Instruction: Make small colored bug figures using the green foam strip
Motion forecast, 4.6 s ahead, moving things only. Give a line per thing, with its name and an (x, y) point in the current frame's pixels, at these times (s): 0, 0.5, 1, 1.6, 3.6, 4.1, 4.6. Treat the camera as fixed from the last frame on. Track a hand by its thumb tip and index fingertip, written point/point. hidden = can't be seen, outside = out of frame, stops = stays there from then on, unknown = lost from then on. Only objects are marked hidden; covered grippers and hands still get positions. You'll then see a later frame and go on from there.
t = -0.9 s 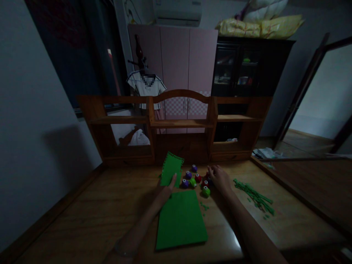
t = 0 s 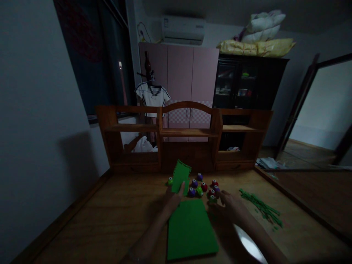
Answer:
green foam strip with punched edges: (181, 178) (174, 176) (167, 174) (168, 173) hidden hidden (185, 180)
purple bug-shaped craft punch: (192, 192) (192, 192) (192, 192) (192, 189) (193, 181) (193, 183) (190, 187)
right hand: (214, 202)/(214, 196) (215, 202)/(211, 194) (214, 200)/(213, 192) (193, 192)/(191, 189) (194, 184)/(193, 180) (192, 187)/(192, 181) (190, 190)/(190, 183)

